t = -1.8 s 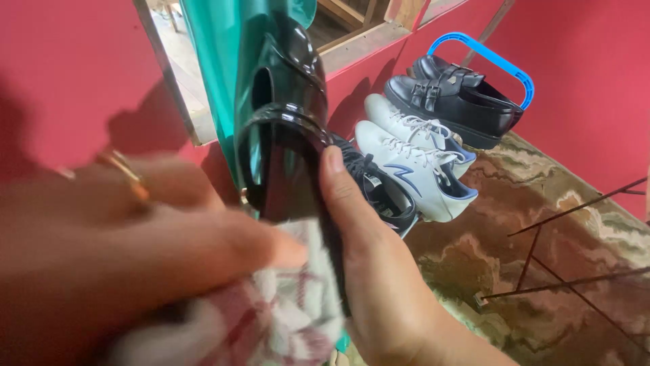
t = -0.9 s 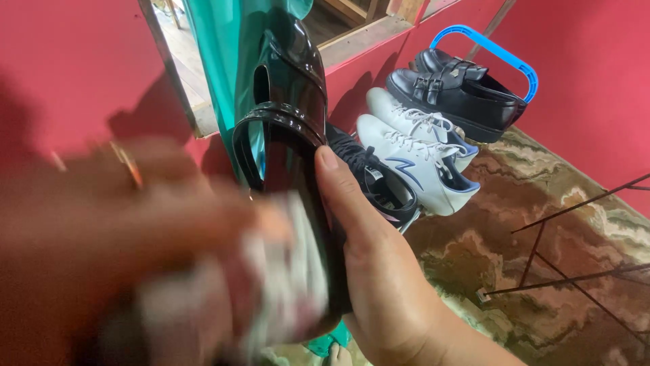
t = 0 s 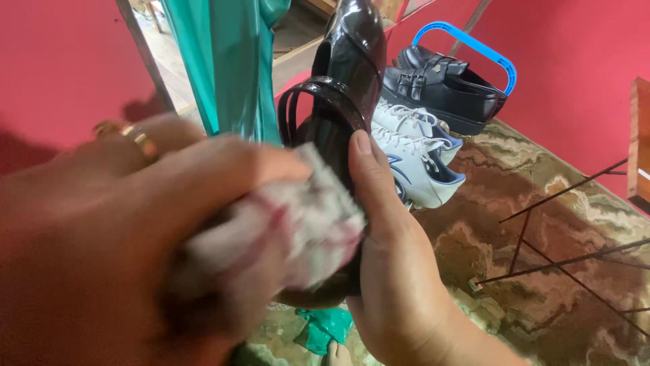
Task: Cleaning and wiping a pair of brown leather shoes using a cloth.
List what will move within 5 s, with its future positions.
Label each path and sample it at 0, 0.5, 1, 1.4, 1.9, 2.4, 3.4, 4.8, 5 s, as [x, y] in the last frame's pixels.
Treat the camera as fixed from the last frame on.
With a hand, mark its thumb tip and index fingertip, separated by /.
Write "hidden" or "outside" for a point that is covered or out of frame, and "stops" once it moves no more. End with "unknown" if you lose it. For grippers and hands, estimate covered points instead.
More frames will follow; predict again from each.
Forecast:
glossy dark brown buckle shoe: [335, 132] [386, 122] [403, 151] [418, 165] [499, 244] [430, 295] [439, 302] [435, 250] [467, 240]
white and maroon plaid cloth: [284, 234] [377, 251] [441, 276] [458, 265] [425, 218] [399, 224] [370, 262] [329, 125] [349, 172]
left hand: [269, 305]/[296, 239] [310, 240]/[320, 161] [320, 304]/[354, 201] [356, 212]/[374, 132] [398, 213]/[440, 128] [365, 228]/[445, 187] [449, 224]/[420, 173] [395, 79]/[369, 68] [421, 114]/[391, 117]
right hand: [368, 142]/[301, 149] [410, 157]/[388, 141] [463, 123]/[381, 120] [492, 145]/[386, 133] [482, 179]/[410, 146] [431, 212]/[387, 223] [423, 266]/[394, 278] [448, 271]/[423, 225] [474, 254]/[448, 214]

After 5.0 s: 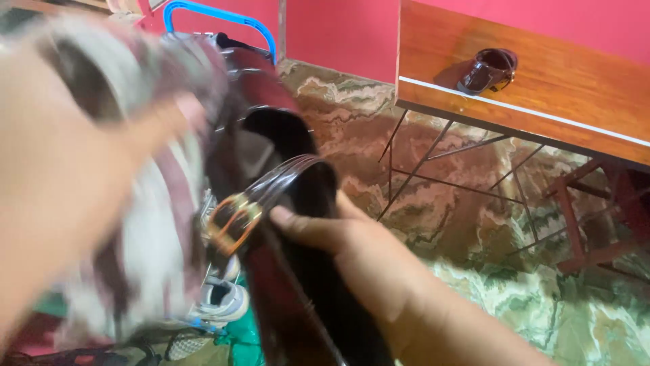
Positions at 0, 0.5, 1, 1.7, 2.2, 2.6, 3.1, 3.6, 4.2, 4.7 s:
glossy dark brown buckle shoe: [279, 203] [229, 188] [270, 185] [271, 187] [282, 193] [246, 212] [240, 216] [250, 212] [228, 224] [223, 223]
white and maroon plaid cloth: [142, 188] [79, 131] [126, 164] [121, 192] [137, 210] [79, 163] [73, 185] [111, 218] [43, 218] [41, 223]
left hand: [183, 98]/[171, 111] [172, 67]/[151, 84] [159, 84]/[155, 73] [135, 107]/[140, 108] [161, 125]/[123, 64] [111, 96]/[111, 140] [106, 110]/[131, 153] [106, 158]/[97, 154] [139, 193]/[115, 126] unknown
right hand: [275, 217]/[265, 184] [270, 233]/[267, 163] [279, 216]/[291, 143] [282, 223]/[303, 147] [289, 223]/[307, 149] [272, 250]/[275, 164] [262, 253]/[262, 169] [264, 247]/[267, 160] [267, 251]/[257, 157] [281, 256]/[258, 163]

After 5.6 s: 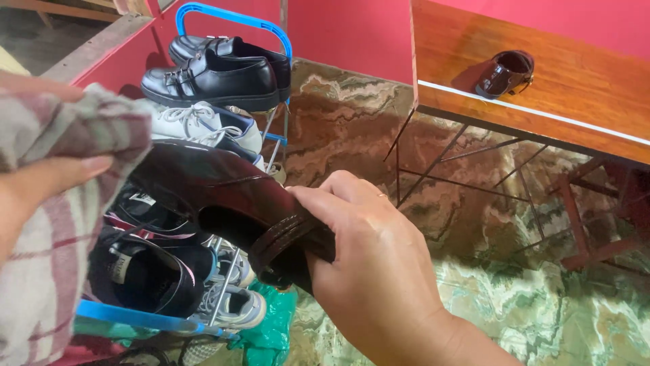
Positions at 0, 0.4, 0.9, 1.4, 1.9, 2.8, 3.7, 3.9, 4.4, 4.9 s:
glossy dark brown buckle shoe: [239, 208] [240, 211] [260, 208] [282, 214] [299, 205] [326, 199] [300, 196] [258, 200] [272, 194] [288, 192]
white and maroon plaid cloth: [56, 219] [64, 222] [105, 204] [139, 221] [159, 216] [165, 168] [165, 159] [126, 145] [126, 152] [138, 180]
left hand: [134, 199]/[126, 134] [152, 212]/[155, 146] [190, 190]/[192, 139] [205, 171]/[209, 143] [210, 187]/[209, 139] [204, 123]/[207, 128] [204, 141]/[196, 96] [187, 115]/[196, 104] [186, 125]/[189, 114] [159, 165]/[164, 141]
right hand: [299, 246]/[286, 197] [307, 247]/[284, 197] [326, 248]/[302, 195] [344, 249]/[320, 198] [354, 235]/[329, 192] [370, 198]/[351, 147] [307, 189]/[293, 165] [292, 205]/[274, 180] [300, 195]/[280, 165] [306, 180]/[287, 150]

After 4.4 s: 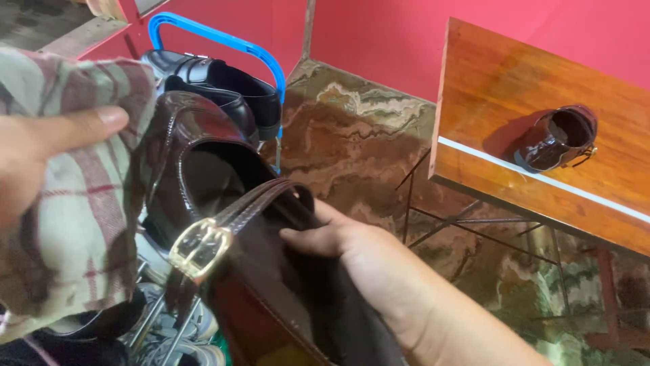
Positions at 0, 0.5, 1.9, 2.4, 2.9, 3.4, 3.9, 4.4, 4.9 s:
glossy dark brown buckle shoe: [259, 234] [277, 235] [307, 215] [300, 215] [301, 185] [300, 175] [316, 140] [274, 196] [278, 199]
white and maroon plaid cloth: [71, 188] [103, 205] [251, 301] [186, 257] [179, 250] [297, 293] [239, 239] [209, 207] [213, 252]
left hand: [152, 155]/[164, 136] [130, 188]/[141, 159] [180, 271]/[201, 188] [194, 256]/[217, 186] [172, 253]/[194, 147] [221, 290]/[241, 185] [225, 250]/[243, 181] [224, 226]/[218, 161] [219, 257]/[207, 196]
right hand: [290, 240]/[274, 197] [299, 225]/[283, 181] [324, 177]/[272, 202] [321, 168]/[258, 187] [335, 123]/[251, 149] [338, 139]/[287, 163] [319, 125]/[254, 160] [339, 147]/[283, 147] [292, 163]/[273, 157]

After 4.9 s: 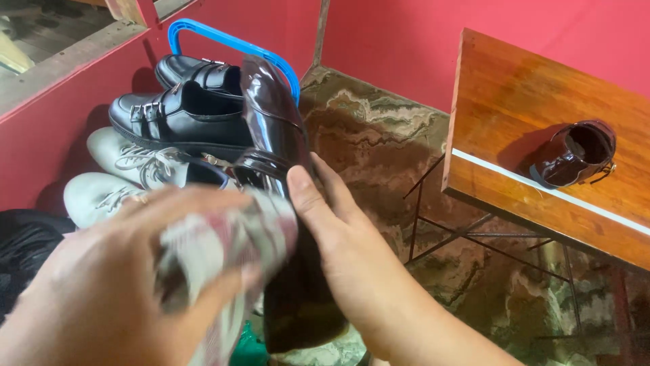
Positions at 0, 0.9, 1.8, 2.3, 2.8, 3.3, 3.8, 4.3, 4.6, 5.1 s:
glossy dark brown buckle shoe: [289, 203] [276, 237] [284, 242] [281, 251] [280, 253] [275, 251] [283, 253] [274, 236] [260, 238] [249, 240]
white and maroon plaid cloth: [223, 254] [196, 170] [201, 194] [194, 182] [155, 159] [177, 168] [158, 178] [121, 175] [132, 177] [102, 189]
left hand: [230, 260]/[218, 198] [189, 154]/[215, 107] [196, 188]/[239, 142] [177, 159]/[216, 105] [107, 143]/[154, 107] [170, 130]/[219, 111] [164, 171]/[209, 109] [152, 153]/[166, 97] [165, 152]/[176, 95] [122, 141]/[127, 106]
right hand: [306, 168]/[284, 160] [246, 276]/[268, 187] [254, 280]/[277, 186] [269, 255]/[248, 221] [267, 296]/[258, 221] [272, 295]/[257, 235] [288, 285]/[264, 244] [294, 271]/[266, 236] [268, 241]/[252, 183] [268, 243]/[241, 199]

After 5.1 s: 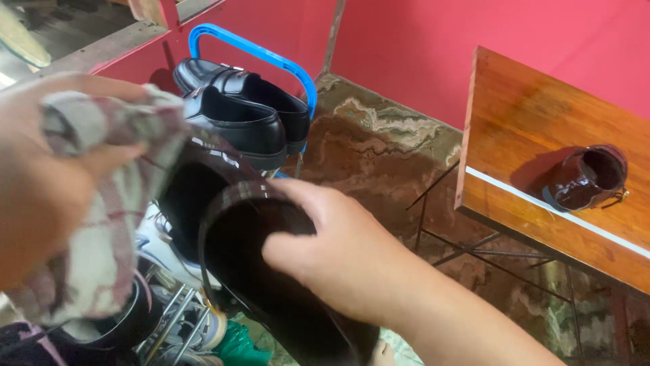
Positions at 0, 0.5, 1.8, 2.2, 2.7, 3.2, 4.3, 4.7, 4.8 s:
glossy dark brown buckle shoe: [254, 244] [283, 256] [380, 272] [392, 262] [381, 254] [372, 246] [366, 235] [374, 234] [382, 233]
white and maroon plaid cloth: [107, 188] [127, 198] [237, 196] [250, 212] [230, 190] [213, 185] [217, 194] [206, 196] [251, 204]
left hand: [129, 141]/[135, 106] [164, 158]/[176, 123] [268, 166]/[274, 127] [275, 188]/[287, 138] [259, 168]/[269, 117] [247, 153]/[246, 96] [243, 198]/[260, 125] [238, 176]/[248, 115] [263, 209]/[282, 134]
right hand: [274, 247]/[247, 202] [313, 272]/[288, 201] [401, 236]/[347, 259] [400, 213]/[351, 233] [394, 204]/[343, 222] [382, 190]/[332, 214] [365, 159]/[319, 181] [375, 152]/[330, 177] [377, 155]/[331, 179]

